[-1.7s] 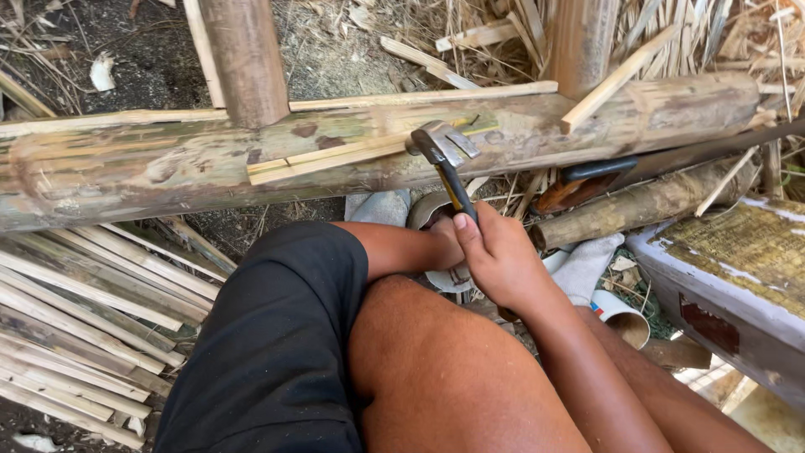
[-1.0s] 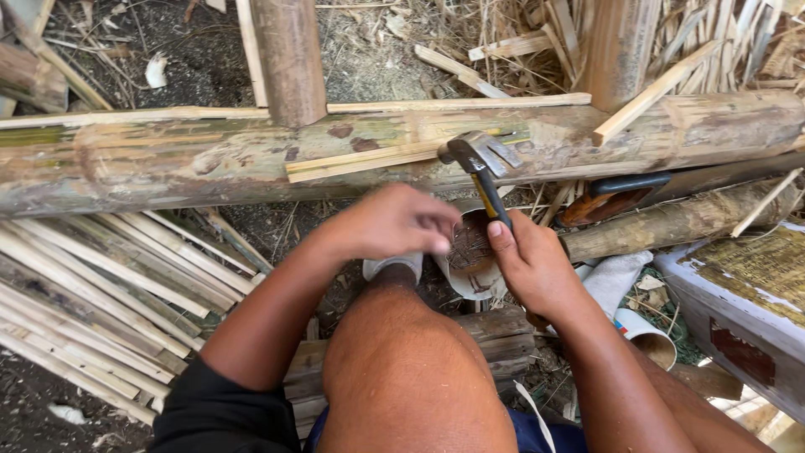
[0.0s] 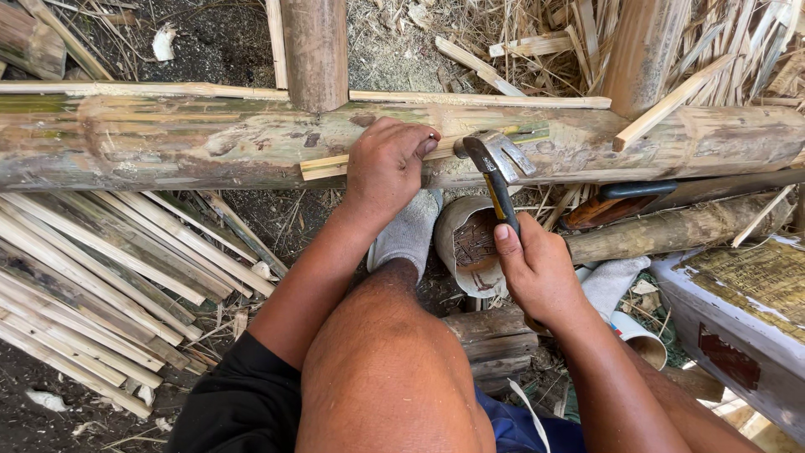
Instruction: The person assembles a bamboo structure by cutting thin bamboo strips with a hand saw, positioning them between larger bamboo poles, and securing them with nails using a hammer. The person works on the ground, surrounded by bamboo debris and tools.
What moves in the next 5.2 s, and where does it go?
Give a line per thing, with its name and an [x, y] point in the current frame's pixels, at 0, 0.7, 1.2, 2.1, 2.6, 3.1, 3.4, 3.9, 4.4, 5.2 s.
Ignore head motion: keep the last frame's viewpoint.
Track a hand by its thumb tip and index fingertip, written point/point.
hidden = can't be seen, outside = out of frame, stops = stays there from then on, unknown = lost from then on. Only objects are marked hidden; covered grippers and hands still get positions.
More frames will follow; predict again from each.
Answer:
claw hammer with yellow and black handle: [499, 198] [485, 189] [505, 184] [571, 198] [469, 32] [416, 17] [420, 17] [425, 28] [441, 33] outside
thin bamboo strip: [421, 151] [414, 151] [424, 151] [426, 145] outside outside outside outside outside outside
left hand: [430, 144]/[434, 135] [437, 149]/[434, 139] [434, 147]/[432, 141] [415, 164]/[420, 125] [422, 4]/outside outside outside outside outside outside
right hand: [497, 227]/[514, 244] [483, 224]/[494, 236] [507, 224]/[498, 249] [534, 220]/[540, 229] [423, 65]/[454, 61] [380, 52]/[401, 46] [383, 48]/[407, 35] [390, 53]/[411, 42] [401, 53]/[412, 41] outside

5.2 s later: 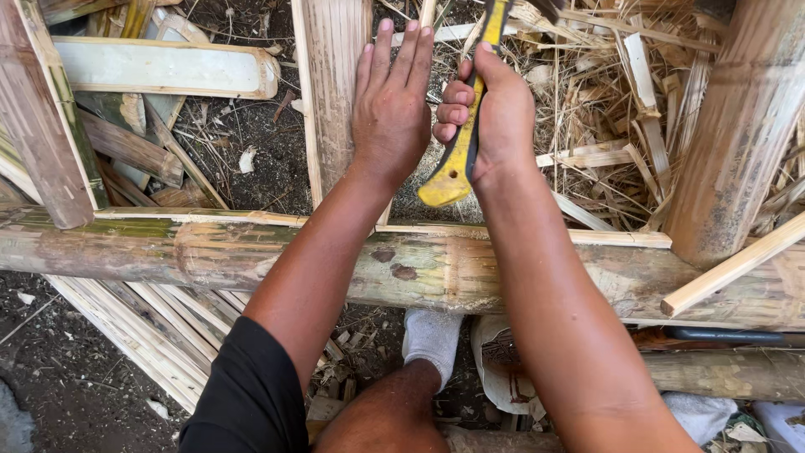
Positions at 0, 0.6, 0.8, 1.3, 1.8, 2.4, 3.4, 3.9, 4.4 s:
claw hammer with yellow and black handle: [479, 82] [568, 105] [558, 129] [409, 288] [435, 315] [471, 284] [475, 279] [557, 161] [496, 75]
thin bamboo strip: [409, 94] [412, 105] [407, 103] [408, 113] [410, 90] [436, 80] [413, 113] [409, 111] [411, 105]
left hand: [402, 90]/[425, 29] [420, 113]/[370, 42] [414, 114]/[395, 52] [416, 109]/[391, 89] [394, 100]/[387, 74] [426, 138]/[409, 116] [407, 148]/[395, 126] [402, 157]/[394, 142] [407, 146]/[394, 138]
right hand: [503, 54]/[490, 71] [589, 90]/[557, 103] [560, 135]/[528, 153] [414, 317]/[432, 315] [430, 331]/[443, 324] [464, 305]/[459, 319] [465, 298]/[460, 311] [551, 193]/[521, 186] [495, 55]/[474, 77]

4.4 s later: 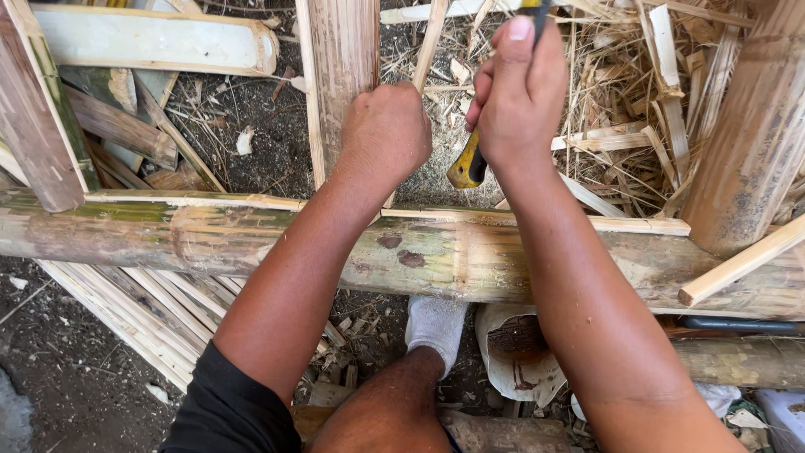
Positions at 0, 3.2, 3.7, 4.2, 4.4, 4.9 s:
claw hammer with yellow and black handle: [518, 44] [533, 18] [518, 25] [529, 19] [536, 15] [469, 53]
thin bamboo strip: [420, 78] hidden hidden [407, 81] [403, 80] [392, 78]
right hand: [520, 20]/[493, 46] outside outside/[481, 3] outside/[513, 14] outside/[498, 10] [514, 14]/[482, 46]

